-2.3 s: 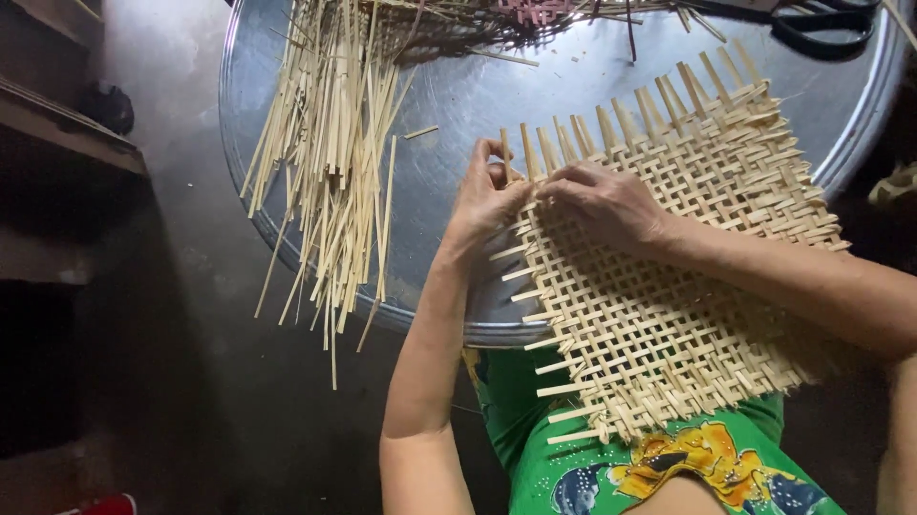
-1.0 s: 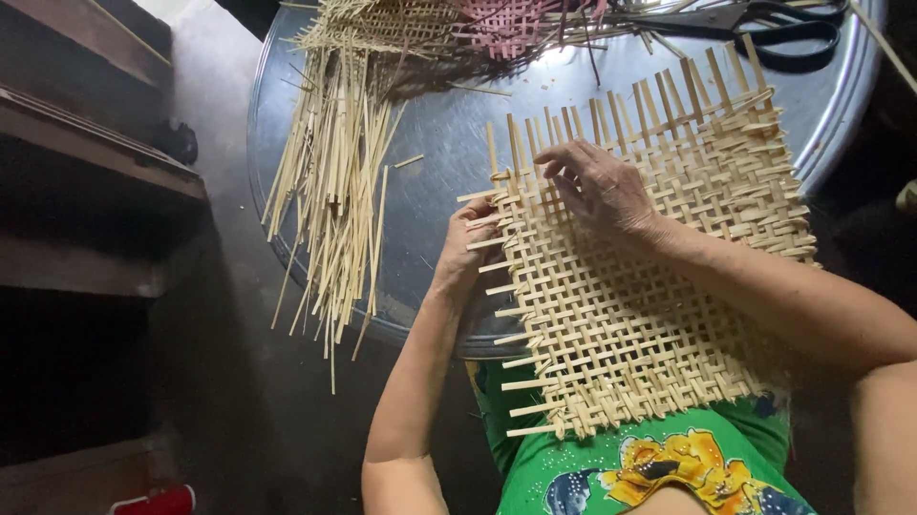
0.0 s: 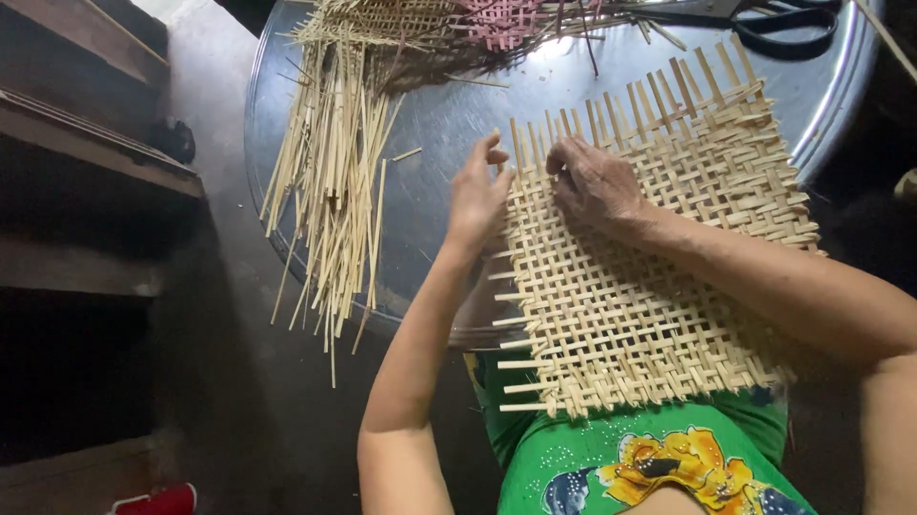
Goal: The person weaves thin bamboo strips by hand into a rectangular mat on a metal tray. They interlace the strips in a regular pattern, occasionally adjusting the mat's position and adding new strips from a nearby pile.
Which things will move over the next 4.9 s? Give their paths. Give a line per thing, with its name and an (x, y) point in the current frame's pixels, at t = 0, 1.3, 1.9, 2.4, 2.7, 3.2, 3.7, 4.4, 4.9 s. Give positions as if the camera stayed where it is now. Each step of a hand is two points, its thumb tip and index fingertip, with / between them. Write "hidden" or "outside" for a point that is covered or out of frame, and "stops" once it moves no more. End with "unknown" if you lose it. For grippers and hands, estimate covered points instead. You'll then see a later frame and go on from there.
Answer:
left hand: (516, 172)/(499, 139) (532, 170)/(528, 168) (533, 172)/(528, 170) (523, 179)/(520, 171) (534, 171)/(530, 167) (533, 178)/(523, 151) (529, 168)/(521, 154) (531, 176)/(531, 165) (522, 174)/(525, 172)
right hand: (562, 176)/(557, 168) (524, 144)/(515, 127) (520, 149)/(521, 144) (539, 165)/(516, 177) (544, 170)/(529, 175) (557, 159)/(556, 160) (544, 162)/(567, 162) (529, 150)/(542, 168) (555, 187)/(538, 191)

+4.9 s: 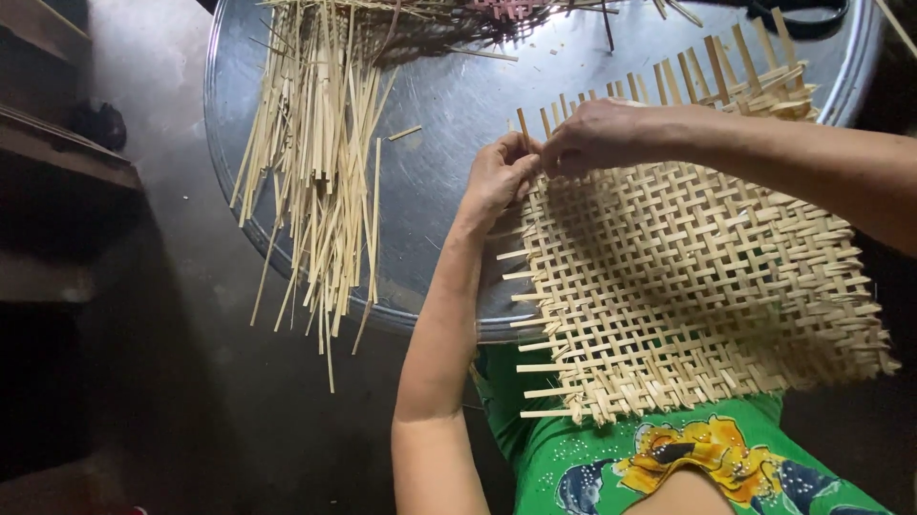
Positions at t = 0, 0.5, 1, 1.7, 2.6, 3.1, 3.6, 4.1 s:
left hand: (537, 157)/(541, 155) (546, 149)/(540, 153) (537, 152)/(534, 155) (541, 159)/(540, 160) (551, 158)/(544, 155) (552, 156)/(545, 148) (550, 148)/(541, 142) (527, 127)/(512, 111)
right hand: (572, 171)/(553, 176) (559, 165)/(547, 172) (566, 150)/(536, 152) (565, 162)/(543, 160) (591, 181)/(571, 180) (590, 176)/(569, 177) (594, 133)/(581, 135) (578, 130)/(576, 130)

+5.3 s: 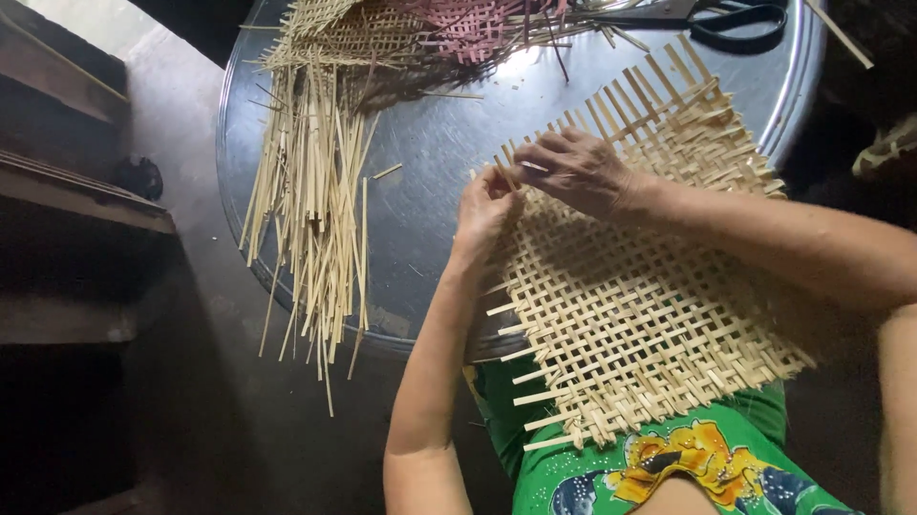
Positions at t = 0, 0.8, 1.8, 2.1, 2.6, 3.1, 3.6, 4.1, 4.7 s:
large woven bamboo mat: (655, 269) (670, 258) (670, 250) (670, 250) (669, 253) (671, 251) (675, 261) stops
left hand: (525, 195)/(521, 185) (526, 177)/(518, 176) (522, 186)/(510, 166) (524, 181)/(508, 156) (521, 185)/(511, 160) (528, 182)/(516, 165) (528, 182)/(519, 172) (534, 192)/(528, 180) (533, 181)/(526, 178)
right hand: (523, 164)/(527, 173) (537, 177)/(525, 179) (542, 178)/(554, 178) (530, 189)/(528, 192) (547, 170)/(537, 171) (552, 188)/(536, 193) (545, 187)/(542, 182) (542, 194)/(534, 186) (555, 186)/(549, 181)

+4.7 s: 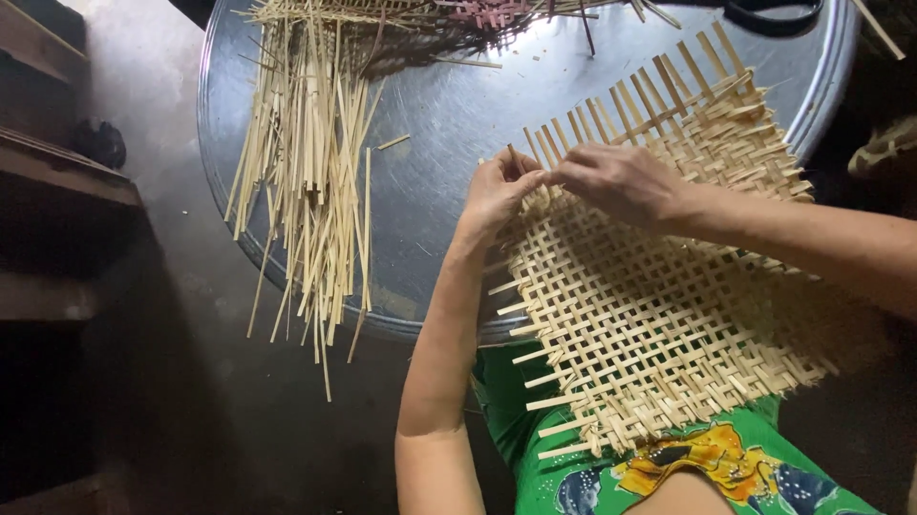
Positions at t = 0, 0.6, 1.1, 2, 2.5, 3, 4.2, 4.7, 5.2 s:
left hand: (546, 175)/(537, 171) (542, 161)/(534, 151) (540, 164)/(521, 137) (544, 174)/(527, 145) (547, 172)/(532, 146) (549, 171)/(531, 144) (551, 171)/(533, 149) (548, 163)/(520, 129) (545, 169)/(531, 132)
right hand: (568, 181)/(562, 176) (581, 202)/(558, 197) (576, 169)/(571, 163) (562, 185)/(556, 180) (548, 179)/(555, 170) (555, 184)/(555, 177) (581, 215)/(557, 206) (588, 210)/(570, 205) (601, 173)/(598, 166)

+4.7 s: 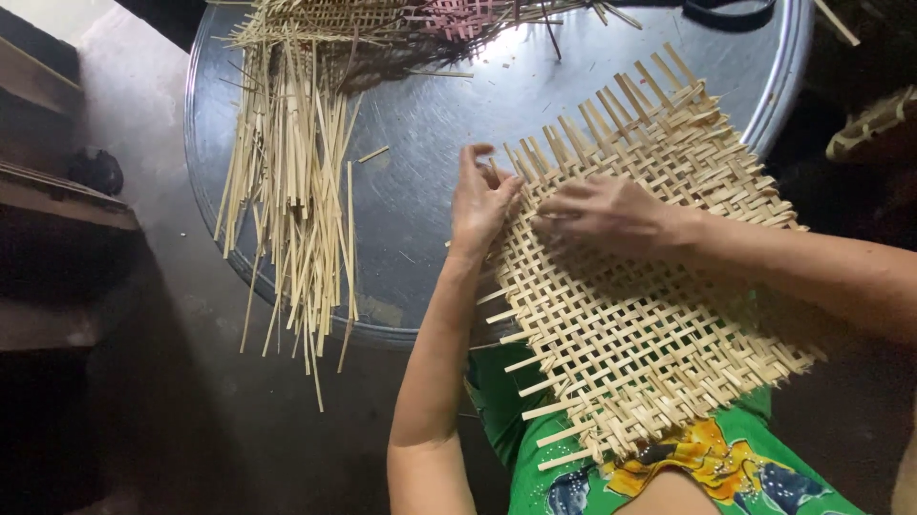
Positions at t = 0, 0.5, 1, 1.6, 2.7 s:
large woven bamboo mat: (656, 272) (649, 273) (635, 271) (641, 273) (649, 274)
left hand: (519, 181)/(490, 151) (517, 187)/(501, 154) (529, 171)/(521, 171) stops
right hand: (561, 222)/(543, 218) (570, 187)/(566, 181) (572, 172)/(569, 160) (587, 153)/(584, 142) (677, 107)/(672, 106)

